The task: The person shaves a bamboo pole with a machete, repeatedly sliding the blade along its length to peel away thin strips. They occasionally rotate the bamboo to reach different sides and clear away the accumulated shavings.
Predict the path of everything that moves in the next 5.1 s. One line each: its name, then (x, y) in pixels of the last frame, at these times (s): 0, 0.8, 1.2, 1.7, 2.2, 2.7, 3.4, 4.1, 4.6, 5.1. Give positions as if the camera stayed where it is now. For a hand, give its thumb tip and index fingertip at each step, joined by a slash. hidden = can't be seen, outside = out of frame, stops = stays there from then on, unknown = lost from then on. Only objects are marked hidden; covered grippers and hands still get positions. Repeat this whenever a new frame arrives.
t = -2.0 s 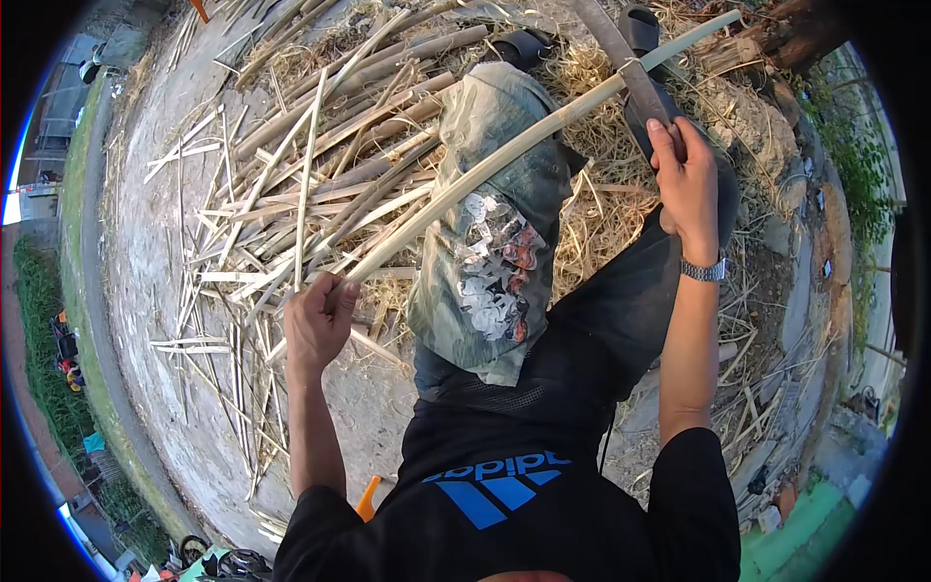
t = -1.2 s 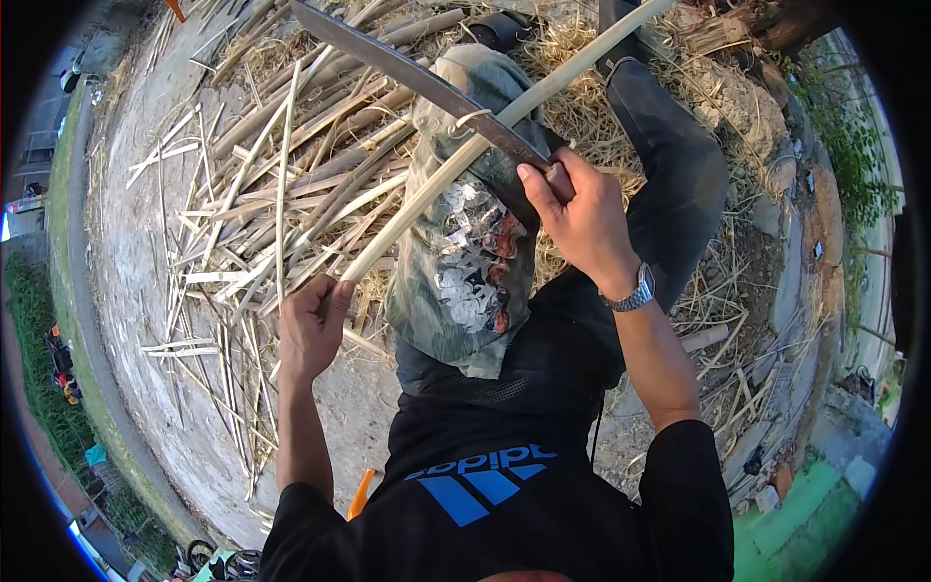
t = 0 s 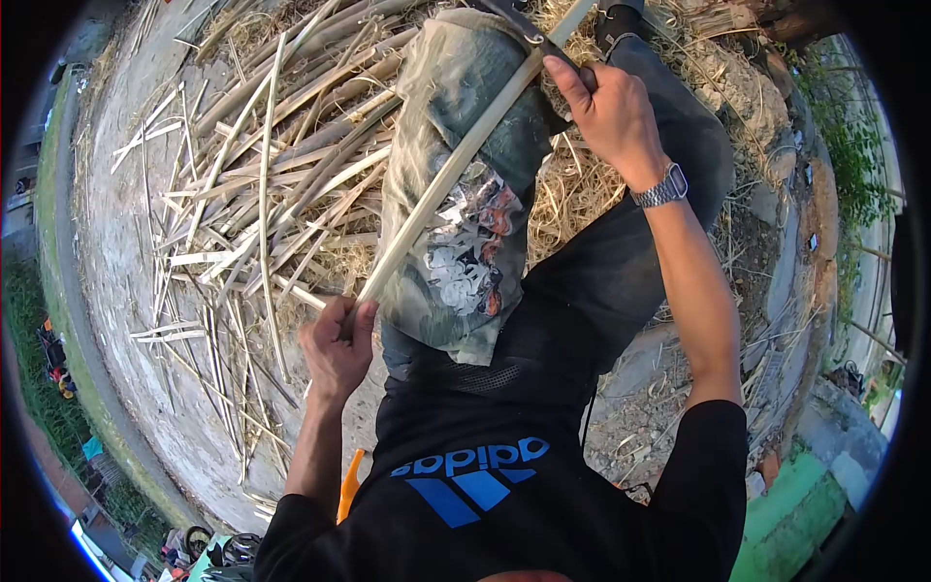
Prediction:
machete with wooden handle: (524, 26) (382, 145) (436, 52) (459, 38) (444, 61) (410, 117) (578, 5) outside (447, 47) (405, 132)
long pale bamboo strip: (465, 151) (470, 158) (465, 159) (461, 158) (447, 166) (426, 152) (440, 149) (413, 126) (448, 124) (455, 123)
left hand: (369, 297)/(357, 314) (319, 329)/(313, 341) (352, 295)/(339, 309) (352, 304)/(339, 323) (345, 310)/(342, 326) (335, 307)/(334, 326) (293, 349)/(289, 367) (263, 348)/(264, 367) (317, 289)/(319, 316) (340, 248)/(324, 269)
right hand: (541, 70)/(583, 99) (470, 195)/(522, 193) (507, 140)/(554, 147) (526, 121)/(573, 143) (514, 128)/(562, 142) (507, 167)/(558, 168) (597, 42)/(635, 73) (765, 15)/(744, 44) (528, 127)/(567, 150) (495, 208)/(538, 200)

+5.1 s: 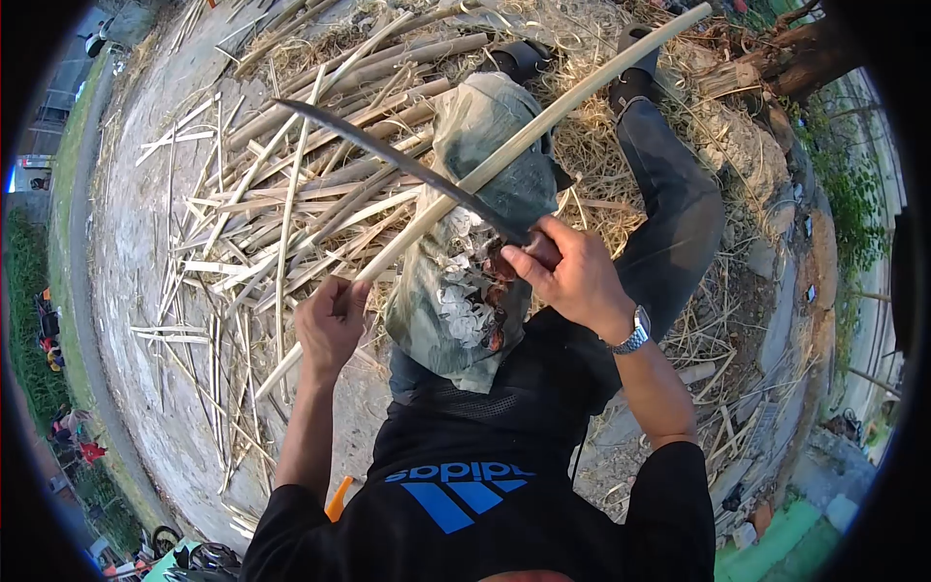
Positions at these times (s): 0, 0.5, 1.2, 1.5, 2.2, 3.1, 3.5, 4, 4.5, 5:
machete with wooden handle: (436, 182) (647, 102) (679, 105) (676, 105) (528, 133) (597, 123) (674, 111) (677, 120) (596, 124) (577, 124)
long pale bamboo strip: (477, 178) (458, 195) (461, 182) (463, 182) (465, 181) (465, 184) (475, 176) (493, 176) (502, 170) (471, 180)
left hand: (366, 276)/(348, 294) (316, 300)/(294, 310) (290, 275)/(273, 288) (306, 262)/(287, 273) (313, 263)/(294, 271) (371, 233)/(347, 244) (370, 220)/(344, 232) (394, 218)/(365, 230) (421, 204)/(395, 218) (288, 281)/(274, 282)
right hand: (507, 254)/(543, 251) (659, 127)/(642, 177) (683, 124)/(669, 156) (678, 125)/(661, 158) (549, 175)/(557, 204) (605, 164)/(593, 203) (678, 142)/(655, 169) (676, 150)/(651, 176) (595, 169)/(577, 207) (592, 169)/(584, 207)

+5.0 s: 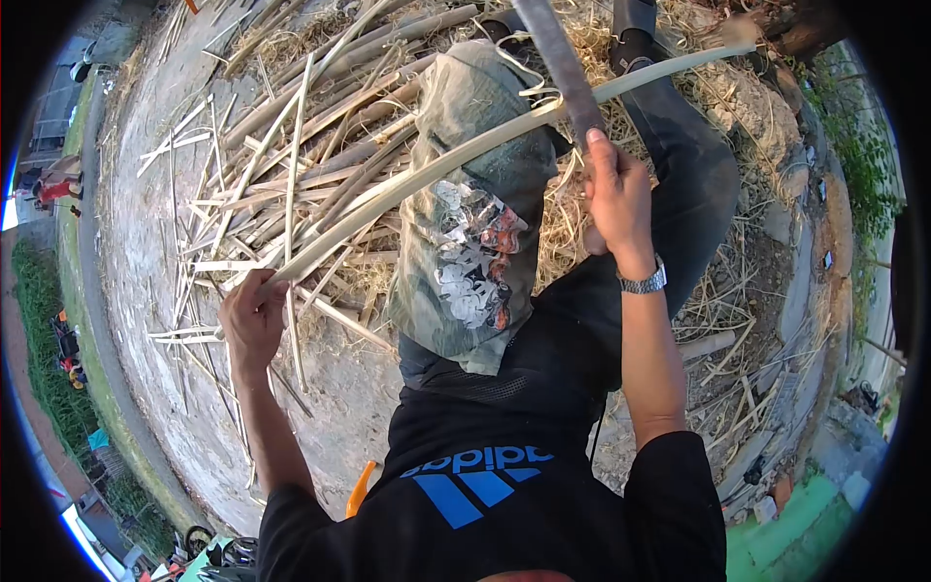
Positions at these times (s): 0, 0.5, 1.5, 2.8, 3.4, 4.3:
machete with wooden handle: (572, 84) (656, 71) (473, 97) (559, 52) (635, 39) (394, 238)
long pale bamboo strip: (465, 153) (482, 142) (458, 141) (362, 135) (427, 143) (391, 139)
left hand: (285, 274)/(272, 277) (319, 245)/(307, 260) (391, 211)/(376, 236) (247, 170)/(221, 162) (286, 203)/(274, 214) (341, 259)/(357, 273)
right hand: (592, 131)/(587, 173) (658, 108)/(642, 151) (520, 169)/(512, 217) (626, 150)/(649, 142) (650, 103)/(681, 92) (488, 290)/(524, 262)

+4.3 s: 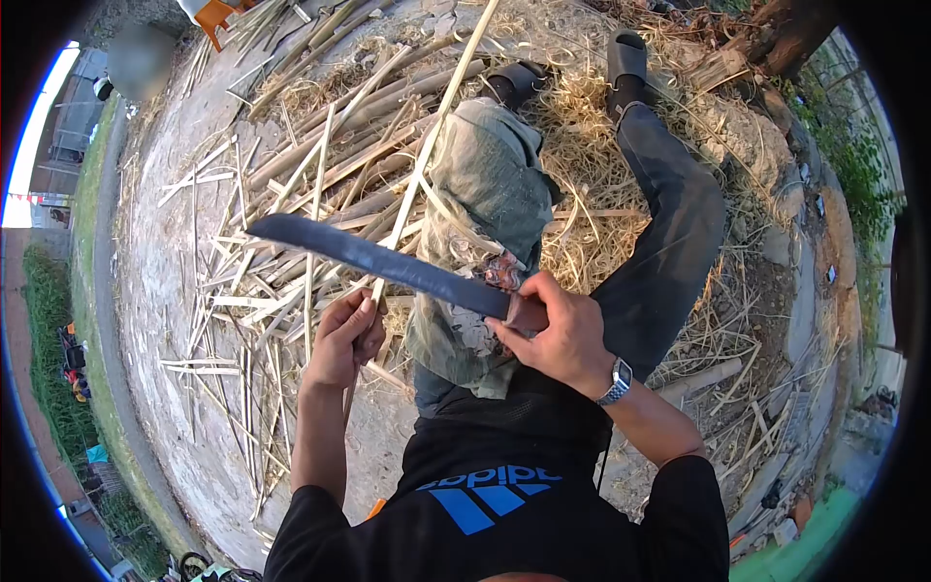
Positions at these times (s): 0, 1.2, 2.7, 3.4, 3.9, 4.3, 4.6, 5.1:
machete with wooden handle: (415, 274) (487, 143) (631, 101) (603, 101) (493, 158) (487, 162) (590, 124) (537, 145)
long pale bamboo strip: (412, 189) (471, 203) (434, 205) (423, 217) (441, 206) (451, 198) (452, 196) (445, 206)
left hand: (368, 291)/(380, 305) (395, 318)/(390, 336) (318, 300)/(310, 310) (326, 289)/(314, 299) (362, 262)/(344, 276) (380, 251)/(360, 267) (387, 251)/(365, 269) (353, 310)/(349, 302)
right hand: (496, 319)/(526, 293) (538, 191)/(578, 212) (646, 138)/(637, 143) (617, 129)/(600, 169) (536, 207)/(535, 245) (540, 206)/(535, 232) (605, 159)/(584, 196) (577, 196)/(567, 230)

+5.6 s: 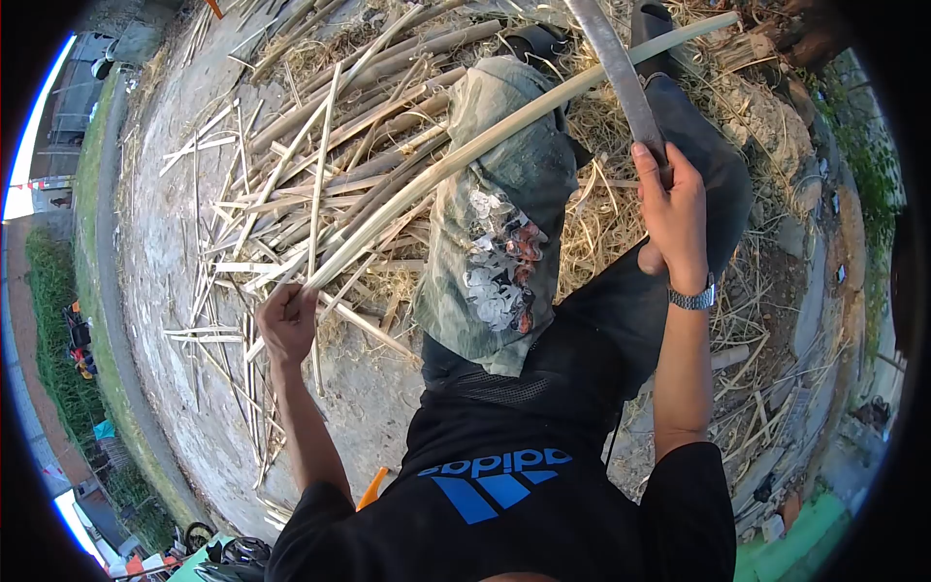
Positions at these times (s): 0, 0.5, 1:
machete with wooden handle: (628, 90) (562, 115) (607, 92)
long pale bamboo strip: (458, 160) (505, 164) (492, 176)
left hand: (312, 283)/(303, 291) (401, 242)/(380, 262) (413, 245)/(396, 260)
right hand: (635, 146)/(639, 169) (577, 166)/(588, 186) (594, 120)/(604, 144)

